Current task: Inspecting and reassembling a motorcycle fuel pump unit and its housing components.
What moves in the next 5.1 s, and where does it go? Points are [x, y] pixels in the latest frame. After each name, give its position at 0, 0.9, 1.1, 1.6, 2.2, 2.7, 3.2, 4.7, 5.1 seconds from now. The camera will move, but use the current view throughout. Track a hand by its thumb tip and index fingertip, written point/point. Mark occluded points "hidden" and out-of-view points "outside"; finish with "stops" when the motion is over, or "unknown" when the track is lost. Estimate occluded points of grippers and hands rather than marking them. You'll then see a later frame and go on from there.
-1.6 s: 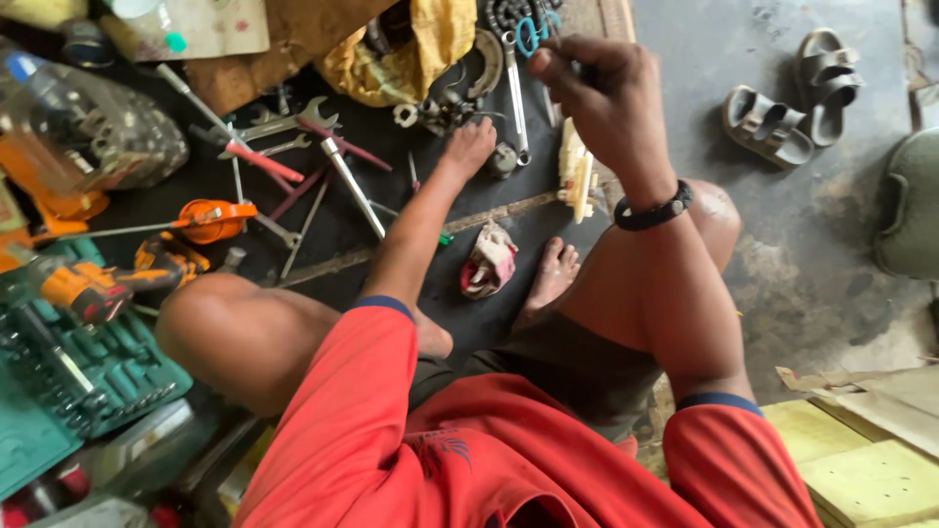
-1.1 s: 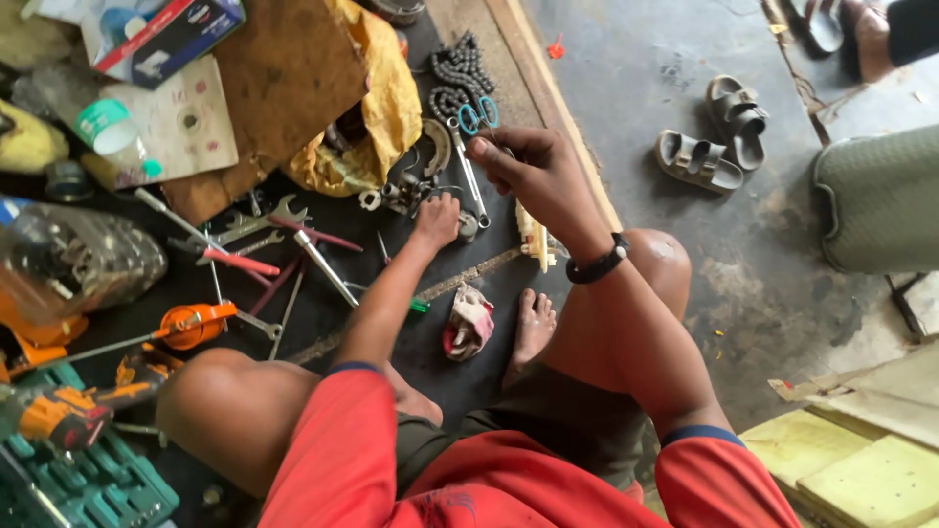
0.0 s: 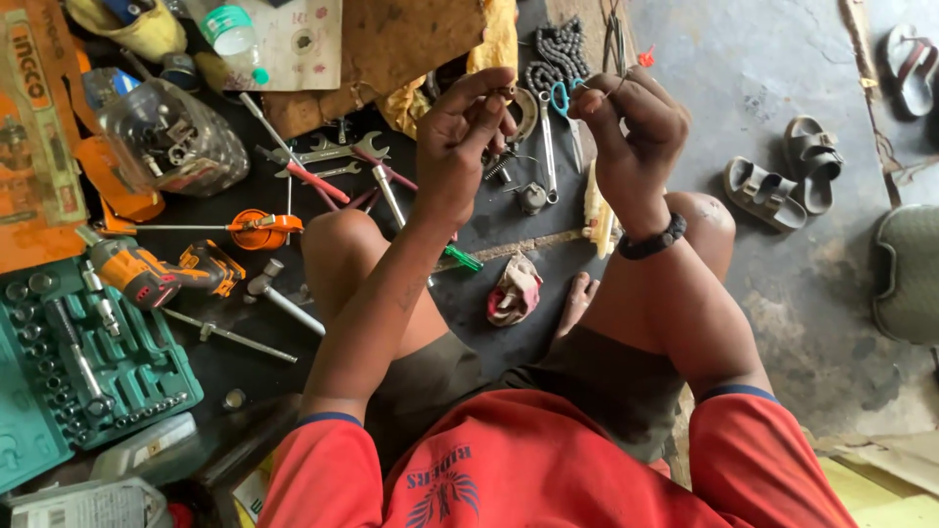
small brass jet: [508, 92] hidden hidden hidden [490, 92] [531, 104] [499, 83] hidden hidden
thin coiled wire cable: [602, 95] [586, 104] [586, 107] [591, 94] [589, 90] [587, 89] [645, 41] stops
left hand: [503, 105]/[509, 74] [499, 106]/[506, 95] [500, 108]/[508, 97] [507, 113]/[516, 101] [488, 99]/[495, 59] [525, 109]/[537, 97] [515, 81]/[539, 45] [477, 56]/[493, 40] [478, 59]/[494, 38]
right hand: [584, 89]/[583, 91] [587, 101]/[570, 123] [580, 104]/[567, 128] [587, 92]/[572, 110] [585, 91]/[574, 103] [569, 86]/[558, 72] [657, 36]/[634, 49] [647, 39]/[623, 47] [652, 41]/[625, 50]

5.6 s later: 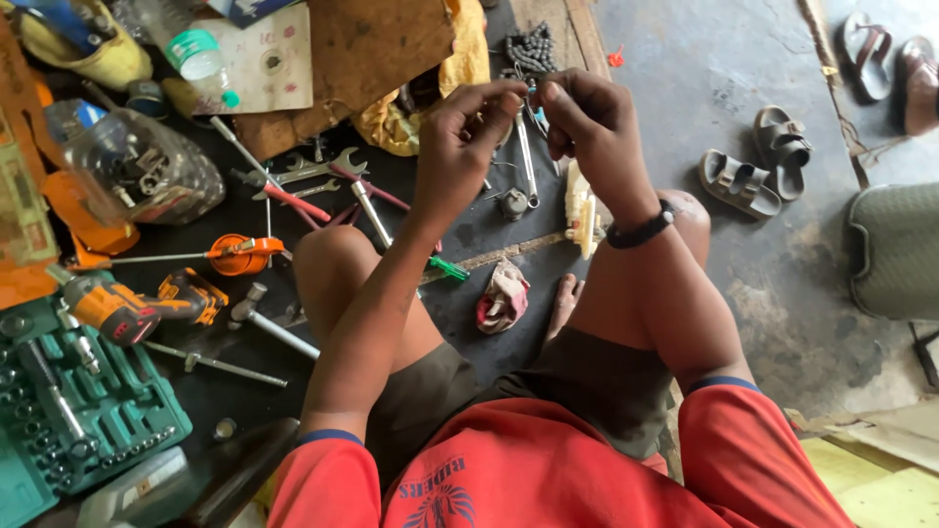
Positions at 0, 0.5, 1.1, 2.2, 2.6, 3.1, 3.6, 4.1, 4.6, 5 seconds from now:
small brass jet: [524, 94] [507, 108] [481, 101] [493, 120] [497, 127] [495, 125] [492, 124] [487, 129] [483, 133] [489, 126]
thin coiled wire cable: [546, 94] [546, 106] [562, 86] [553, 106] [553, 117] [545, 99] [542, 116] [535, 121] [535, 118] [518, 127]
left hand: [506, 99]/[519, 87] [503, 114]/[508, 130] [477, 113]/[474, 68] [489, 120]/[457, 77] [499, 126]/[476, 99] [482, 114]/[482, 107] [484, 121]/[484, 132] [469, 123]/[470, 173] [476, 134]/[471, 126] [482, 126]/[476, 116]
right hand: [551, 86]/[539, 101] [527, 121]/[530, 105] [550, 97]/[546, 103] [541, 112]/[540, 117] [533, 121]/[530, 114] [535, 110]/[531, 112] [526, 123]/[529, 130] [518, 136]/[516, 136] [523, 126]/[516, 127] [513, 132]/[505, 132]

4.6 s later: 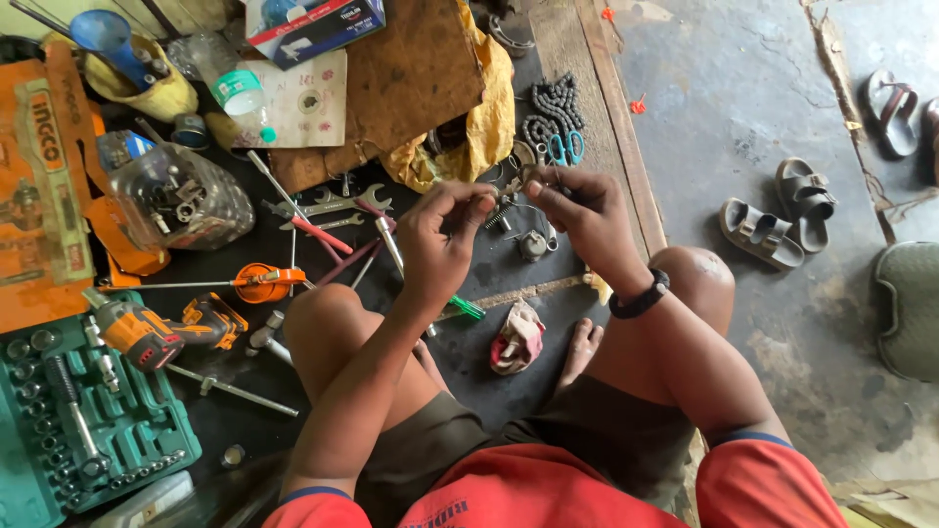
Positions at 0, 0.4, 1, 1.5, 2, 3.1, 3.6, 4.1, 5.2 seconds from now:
thin coiled wire cable: [546, 182] [530, 189] [500, 189] [508, 200] [507, 207] [513, 210] [502, 201] [512, 215] [562, 189]
left hand: [490, 197]/[485, 189] [495, 191]/[490, 180] [495, 185]/[493, 189] [501, 185]/[498, 190] [493, 193]/[490, 197] [502, 183]/[500, 185] [492, 180]/[490, 186] [503, 197]/[500, 201] [491, 194]/[490, 169]
right hand: [534, 189]/[528, 189] [524, 194]/[517, 192] [661, 185]/[781, 160] [739, 251]/[893, 245] [736, 369]/[851, 378] [721, 381]/[795, 376] [661, 245]/[721, 224] [634, 212]/[683, 192] [540, 185]/[537, 184]

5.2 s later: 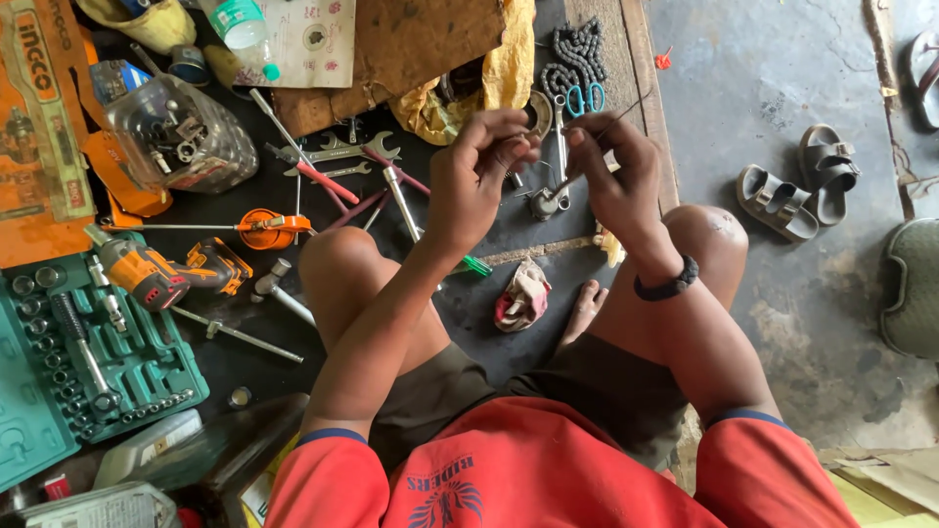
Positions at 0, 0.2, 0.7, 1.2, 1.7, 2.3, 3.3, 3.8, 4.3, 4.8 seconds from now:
small brass jet: [528, 136] [527, 144] [525, 139] [536, 165] [532, 162] [541, 148] [541, 150] [544, 164] [543, 159] [539, 151]
thin coiled wire cable: [599, 141] [597, 156] [597, 154] [588, 164] [583, 167] [602, 157] [601, 165] [593, 170] [593, 168] [604, 158]
left hand: [522, 142]/[523, 113] [524, 145]/[527, 135] [525, 143]/[521, 123] [534, 156]/[531, 141] [535, 166]/[532, 139] [537, 152]/[537, 139] [538, 153]/[537, 137] [544, 162]/[534, 153] [540, 160]/[530, 150] [532, 153]/[531, 129]
right hand: [575, 135]/[571, 134] [574, 146]/[570, 141] [571, 156]/[564, 152] [567, 164]/[556, 164] [561, 173]/[555, 169] [575, 149]/[570, 145] [566, 160]/[565, 153] [554, 171]/[557, 159] [552, 171]/[555, 161] [564, 154]/[566, 151]

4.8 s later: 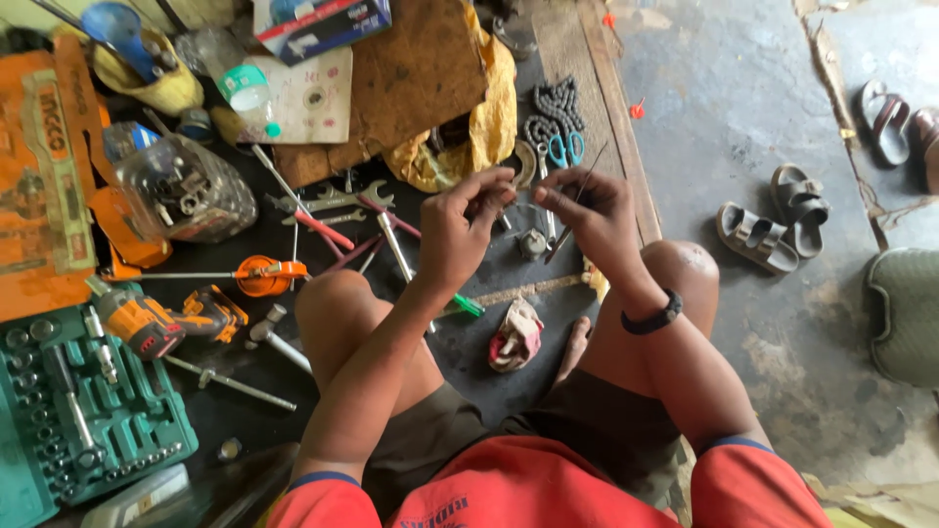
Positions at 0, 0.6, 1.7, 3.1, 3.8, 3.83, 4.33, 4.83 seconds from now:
small brass jet: [516, 189] [517, 193] [514, 188] [505, 172] stops
left hand: [510, 192]/[508, 171] [506, 195]/[503, 175] [510, 186]/[510, 179] [497, 176]/[500, 161] stops

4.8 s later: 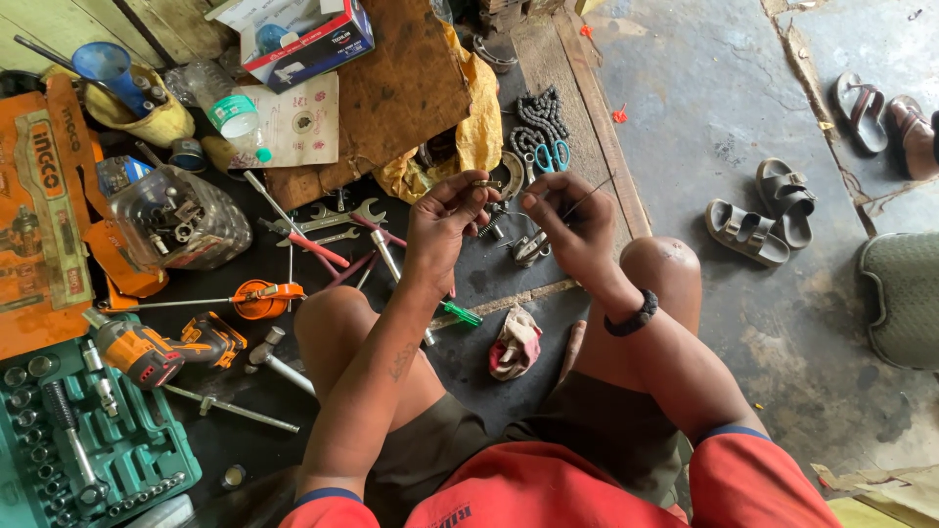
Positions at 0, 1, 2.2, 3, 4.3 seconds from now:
small brass jet: [489, 183] [490, 188] [507, 196] [509, 199] [487, 190]
thin coiled wire cable: [571, 207] [570, 207] [563, 205] [557, 205] [554, 192]
left hand: [484, 192]/[487, 177] [485, 195]/[490, 180] [503, 204]/[504, 190] [509, 206]/[512, 190] [491, 193]/[491, 178]

